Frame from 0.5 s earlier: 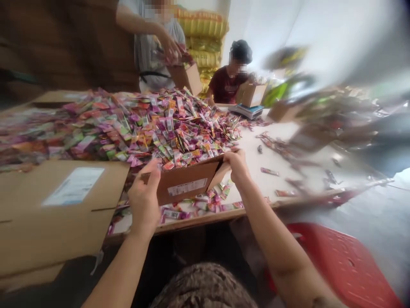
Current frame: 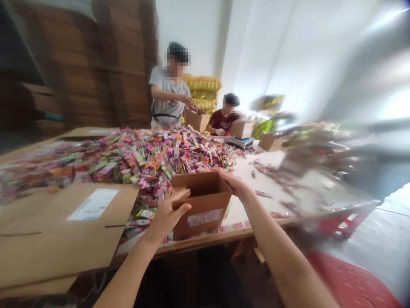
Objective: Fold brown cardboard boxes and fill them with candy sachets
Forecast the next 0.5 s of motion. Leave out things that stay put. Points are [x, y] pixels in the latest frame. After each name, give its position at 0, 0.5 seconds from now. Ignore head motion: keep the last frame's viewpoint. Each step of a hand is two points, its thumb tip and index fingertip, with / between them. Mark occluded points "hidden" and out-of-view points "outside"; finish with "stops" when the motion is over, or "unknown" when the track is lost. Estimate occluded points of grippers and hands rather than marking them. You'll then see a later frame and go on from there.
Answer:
left hand: [191, 202]/[190, 191] [181, 190]/[182, 173]

